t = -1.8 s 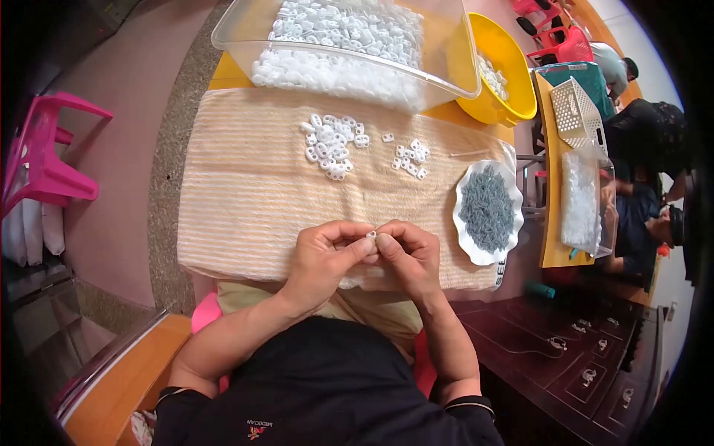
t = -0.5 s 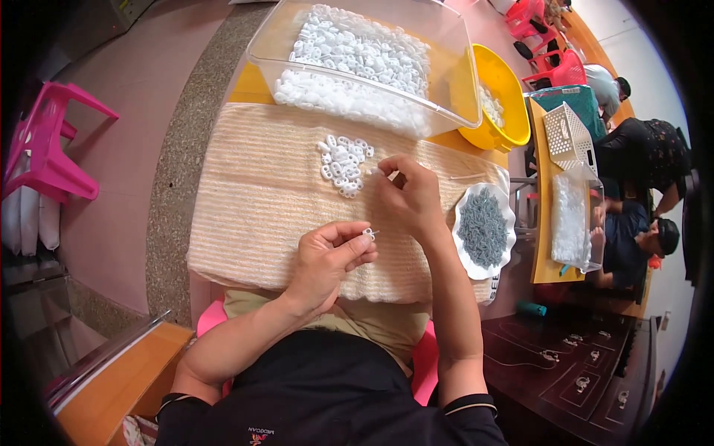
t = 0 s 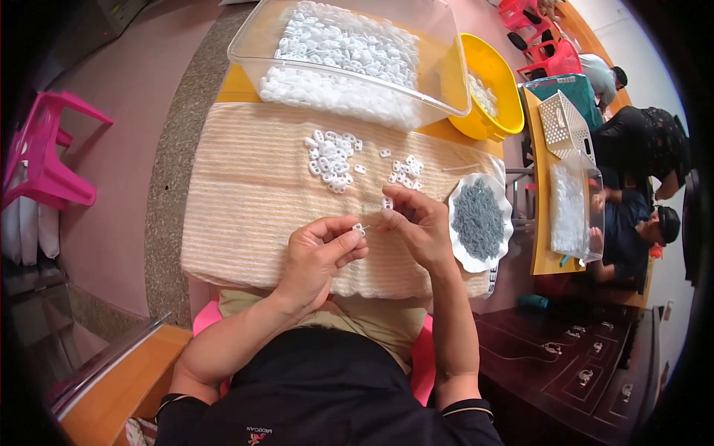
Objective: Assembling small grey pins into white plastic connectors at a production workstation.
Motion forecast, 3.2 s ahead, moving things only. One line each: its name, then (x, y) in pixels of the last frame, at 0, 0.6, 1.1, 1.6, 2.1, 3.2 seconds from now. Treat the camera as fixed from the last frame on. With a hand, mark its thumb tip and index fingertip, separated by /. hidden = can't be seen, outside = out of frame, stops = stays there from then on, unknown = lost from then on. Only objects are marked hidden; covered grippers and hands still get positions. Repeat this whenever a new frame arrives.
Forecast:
small white plastic insert: (358, 229) (360, 229) (361, 232) (363, 234) (365, 236) (371, 249)
white oval connector shell: (387, 204) (381, 219) (374, 229) (373, 233) (373, 236) (375, 250)
right hand: (385, 213)/(385, 193) (379, 231)/(379, 207) (374, 241)/(370, 217) (372, 245)/(368, 222) (375, 249)/(369, 225) (370, 266)/(367, 244)

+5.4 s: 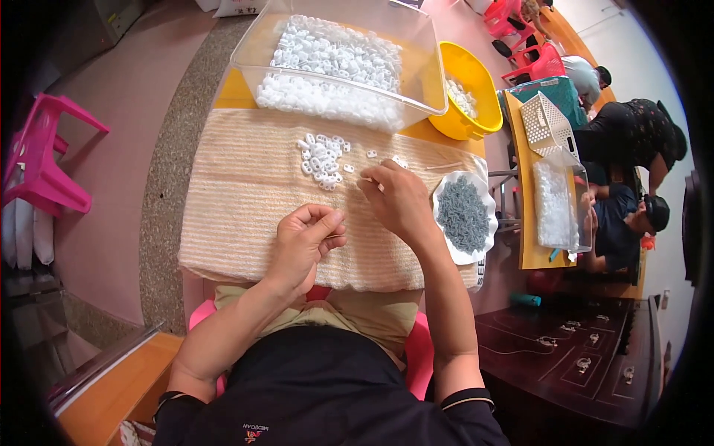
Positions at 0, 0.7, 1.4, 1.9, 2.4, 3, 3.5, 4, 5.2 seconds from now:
small white plastic insert: hidden (341, 205) (347, 216) (346, 215) (358, 228) hidden hidden (354, 228) hidden
left hand: (335, 214)/(336, 214) (336, 211)/(346, 209) (344, 220)/(345, 219) (344, 219)/(344, 215) (353, 231)/(354, 227) (357, 238)/(352, 235) (352, 229)/(353, 227) (345, 224)/(345, 221) unknown
right hand: (368, 186)/(370, 181) (350, 215)/(350, 206) (389, 224)/(389, 211) (384, 221)/(385, 218) (373, 228)/(374, 229) (368, 247)/(371, 243) (360, 239)/(365, 233) (362, 233)/(362, 231) (365, 230)/(364, 230)

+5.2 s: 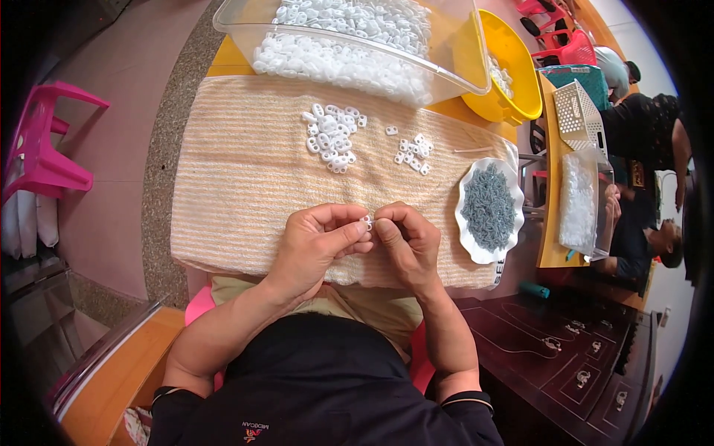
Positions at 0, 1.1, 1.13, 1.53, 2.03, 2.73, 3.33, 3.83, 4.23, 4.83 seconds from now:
right hand: (379, 221)/(378, 220) (380, 224)/(377, 225) (380, 224)/(378, 225) (377, 225)/(375, 227) (370, 225)/(364, 228) (371, 225)/(362, 224) (370, 224)/(363, 232) (368, 223)/(362, 235) (376, 224)/(365, 228) (374, 225)/(367, 224)

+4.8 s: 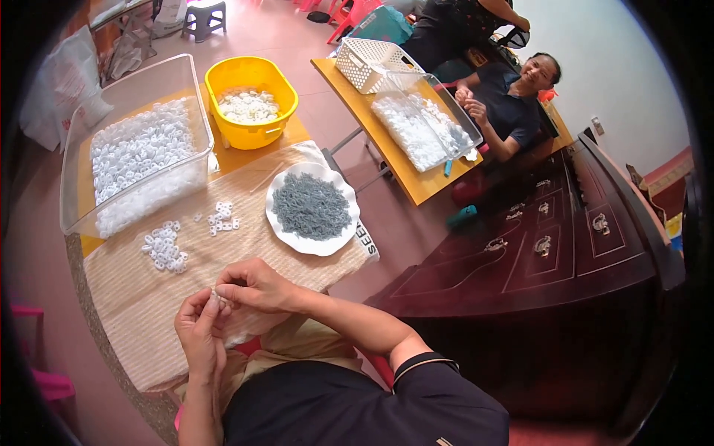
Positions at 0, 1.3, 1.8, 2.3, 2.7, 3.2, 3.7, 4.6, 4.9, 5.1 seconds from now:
right hand: (221, 290)/(221, 292) (187, 224)/(186, 218) (183, 241)/(175, 231) (188, 243)/(184, 236) (184, 244)/(180, 235) (186, 256)/(186, 248) (180, 221)/(177, 214) (227, 263)/(219, 251) (229, 275)/(219, 259) (229, 276)/(221, 262)

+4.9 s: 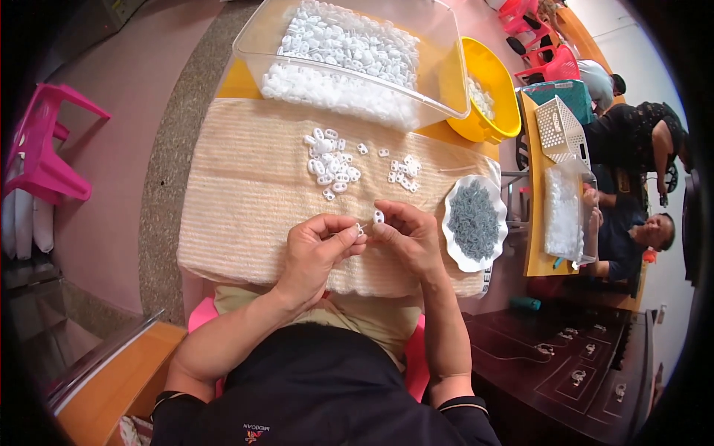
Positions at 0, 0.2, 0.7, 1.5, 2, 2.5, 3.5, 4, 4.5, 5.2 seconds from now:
small white plastic insert: (359, 230) (359, 231) (360, 230) (360, 232) (360, 232) (361, 234) (363, 236) (365, 237) (368, 241) (369, 248)
white oval connector shell: (379, 216) (379, 219) (385, 222) (376, 230) (375, 232) (375, 232) (373, 237) (372, 239) (375, 241) (373, 250)
right hand: (378, 227)/(376, 205) (378, 228)/(377, 209) (385, 228)/(381, 213) (377, 238)/(372, 215) stops

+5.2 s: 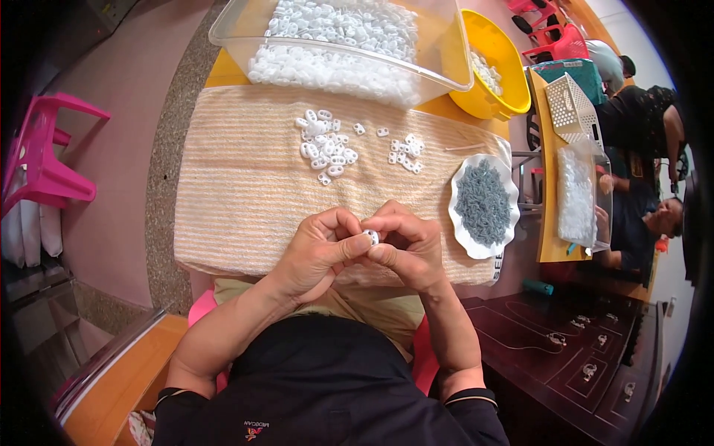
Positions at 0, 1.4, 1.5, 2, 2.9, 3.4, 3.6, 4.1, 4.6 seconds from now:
left hand: (365, 237)/(357, 238) (366, 230)/(368, 227) (365, 229)/(367, 227) (363, 226)/(364, 223) (362, 232)/(361, 227) (368, 239)/(368, 231) (368, 240)/(367, 230) (361, 239)/(364, 225) (365, 240)/(361, 236)
right hand: (369, 250)/(365, 226) (459, 135)/(458, 124) (410, 165)/(410, 150) (400, 165)/(400, 158) (439, 236)/(442, 227) (471, 217)/(477, 208) (472, 215)/(475, 209) (477, 214)/(479, 216) (481, 214)/(482, 217)

